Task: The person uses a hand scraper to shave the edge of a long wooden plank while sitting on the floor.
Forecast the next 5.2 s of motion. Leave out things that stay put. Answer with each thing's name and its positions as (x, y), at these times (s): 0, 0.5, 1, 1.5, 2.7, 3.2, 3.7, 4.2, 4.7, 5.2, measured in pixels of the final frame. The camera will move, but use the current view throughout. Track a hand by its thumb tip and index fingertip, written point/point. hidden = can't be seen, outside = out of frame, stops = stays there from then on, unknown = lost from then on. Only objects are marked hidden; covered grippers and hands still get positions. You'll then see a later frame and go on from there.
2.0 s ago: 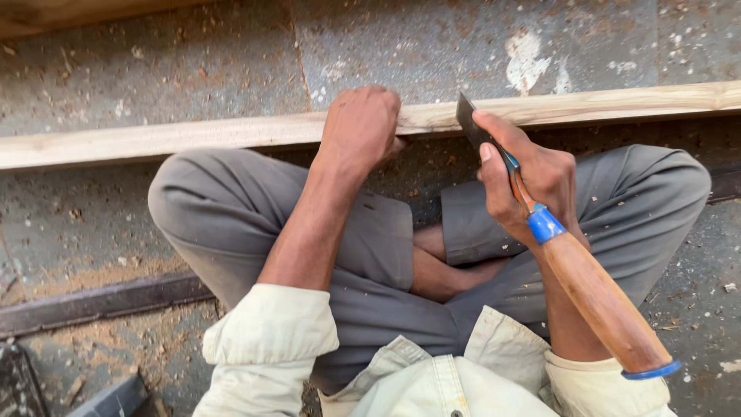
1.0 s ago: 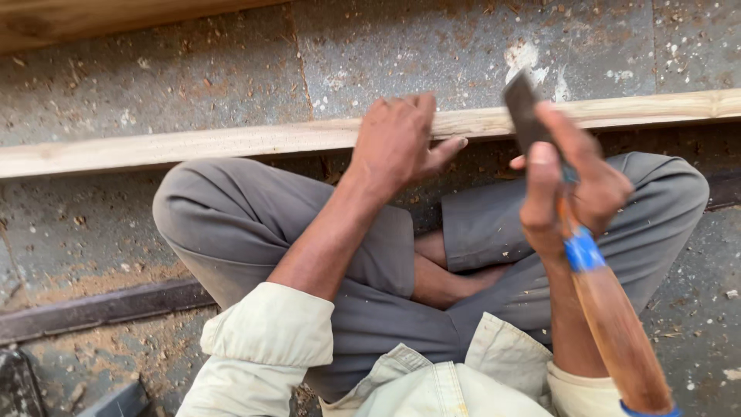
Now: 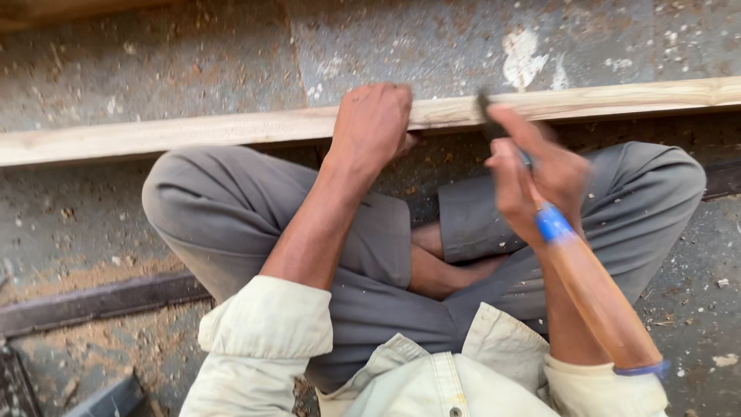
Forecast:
wood-handled chisel scraper with blue bands: (553, 225) (599, 268) (585, 245) (572, 207) (588, 245) (567, 212) (588, 226) (603, 244) (578, 215) (571, 227)
right hand: (504, 146)/(498, 115) (548, 146)/(549, 106) (545, 139)/(545, 97) (522, 131)/(517, 96) (545, 140)/(548, 107) (522, 143)/(518, 109) (548, 126)/(547, 94) (568, 122)/(576, 81) (539, 121)/(538, 92) (528, 149)/(526, 118)

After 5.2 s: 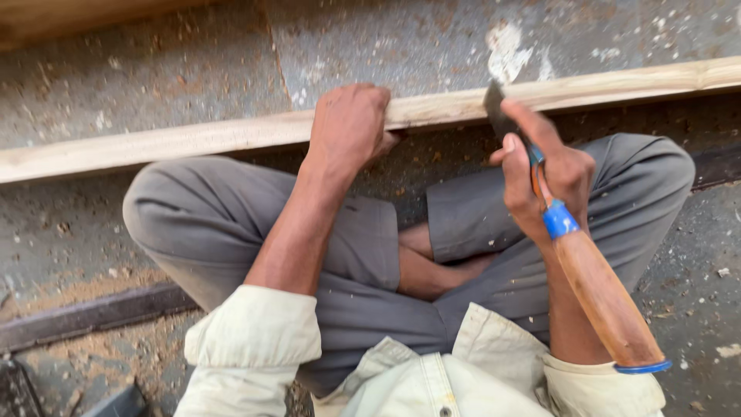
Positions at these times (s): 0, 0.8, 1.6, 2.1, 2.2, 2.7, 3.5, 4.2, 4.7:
wood-handled chisel scraper with blue bands: (559, 221) (609, 251) (608, 250) (589, 202) (607, 226) (584, 228) (588, 229) (574, 222) (573, 221)
left hand: (390, 131)/(379, 107) (393, 132)/(378, 110) (425, 105)/(392, 87) (402, 130)/(388, 104) (402, 130)/(387, 104) (403, 136)/(395, 106) (398, 147)/(387, 110) stops
right hand: (514, 144)/(511, 112) (566, 145)/(572, 109) (572, 122)/(586, 78) (541, 129)/(543, 98) (567, 126)/(571, 87) (538, 147)/(537, 115) (537, 155)/(544, 116) (526, 151)/(535, 111) (526, 147)/(535, 104)

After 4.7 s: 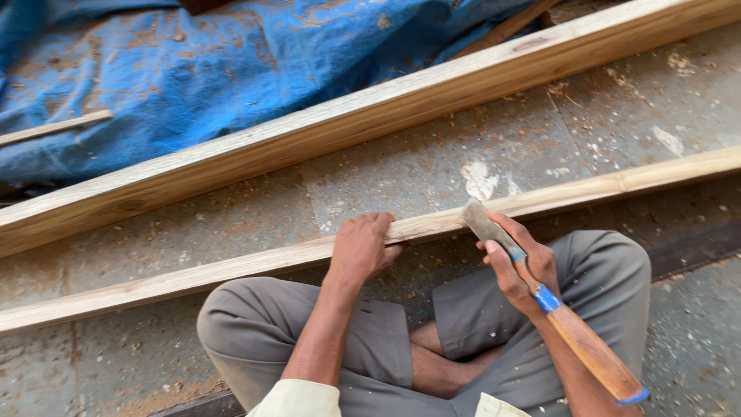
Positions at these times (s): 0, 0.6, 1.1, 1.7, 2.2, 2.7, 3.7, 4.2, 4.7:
wood-handled chisel scraper with blue bands: (546, 300) (557, 317) (565, 313) (548, 300) (562, 322) (546, 287) (568, 321) (560, 312) (555, 294)
right hand: (493, 242)/(492, 211) (497, 238)/(497, 206) (516, 243)/(523, 215) (500, 232)/(501, 211) (509, 225)/(512, 198) (498, 218)/(499, 194) (524, 227)/(526, 195) (512, 231)/(514, 202) (507, 244)/(503, 211)

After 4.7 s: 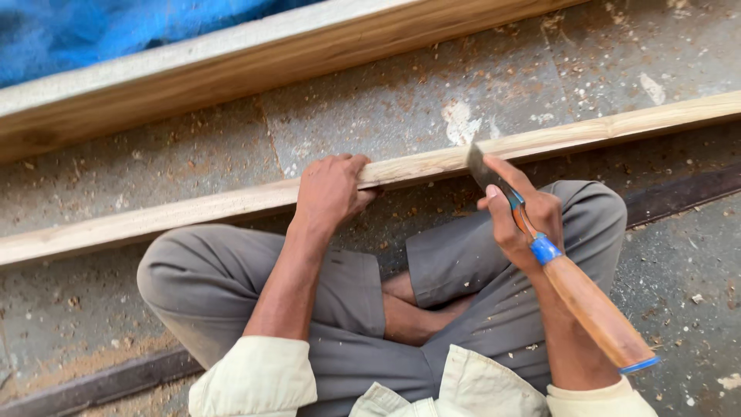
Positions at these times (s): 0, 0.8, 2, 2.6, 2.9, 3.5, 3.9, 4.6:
wood-handled chisel scraper with blue bands: (544, 249) (550, 248) (553, 234) (562, 240) (560, 240) (569, 231) (587, 243) (554, 239)
right hand: (496, 197)/(493, 162) (511, 168)/(514, 136) (500, 184)/(495, 156) (509, 187)/(506, 155) (502, 189)/(496, 158) (518, 161)/(515, 131) (542, 152)/(544, 114) (511, 191)/(508, 158)

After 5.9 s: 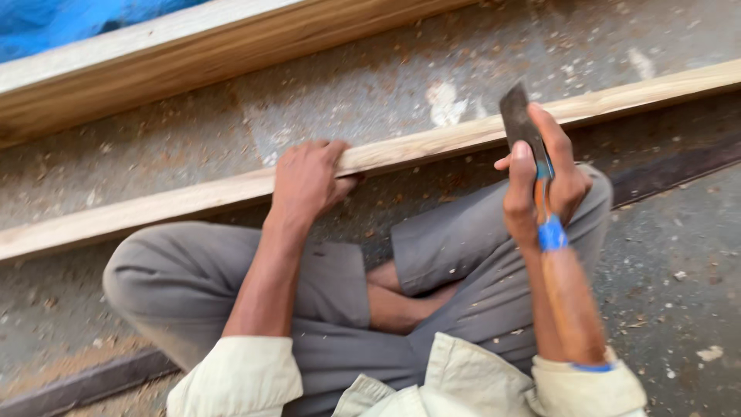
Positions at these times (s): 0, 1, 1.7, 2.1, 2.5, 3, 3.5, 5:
wood-handled chisel scraper with blue bands: (552, 235) (527, 261) (565, 303) (532, 245) (528, 249) (518, 259) (551, 297) (554, 274)
left hand: (351, 177)/(343, 146) (388, 210)/(379, 189) (378, 209)/(367, 174) (378, 197)/(362, 170) (378, 193)/(365, 168) (376, 195)/(370, 165) stops
right hand: (527, 142)/(537, 109) (503, 189)/(513, 157) (502, 204)/(503, 174) (475, 174)/(471, 138) (477, 171)/(474, 136) (468, 197)/(463, 161) (496, 194)/(493, 161) (492, 180)/(486, 149)

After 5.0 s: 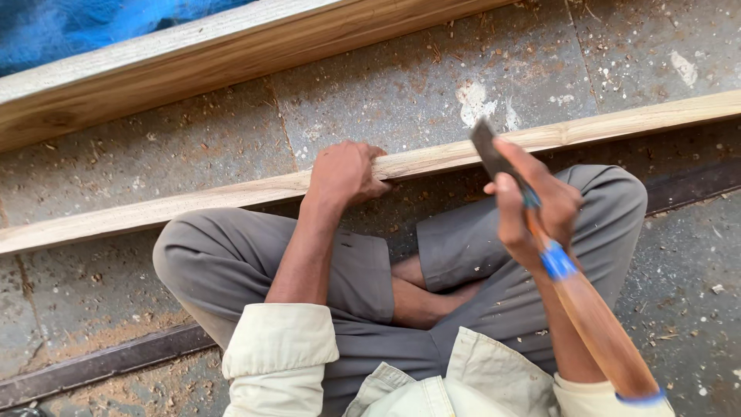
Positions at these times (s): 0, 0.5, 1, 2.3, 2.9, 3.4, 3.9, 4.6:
wood-handled chisel scraper with blue bands: (557, 262) (549, 267) (542, 235) (571, 270) (571, 275) (569, 261) (544, 223) (582, 262)
right hand: (501, 172)/(496, 143) (501, 170)/(503, 136) (503, 163)/(500, 129) (524, 168)/(528, 132) (517, 176)/(515, 143) (517, 171)/(517, 137) (504, 163)/(503, 134) (538, 158)/(539, 124)

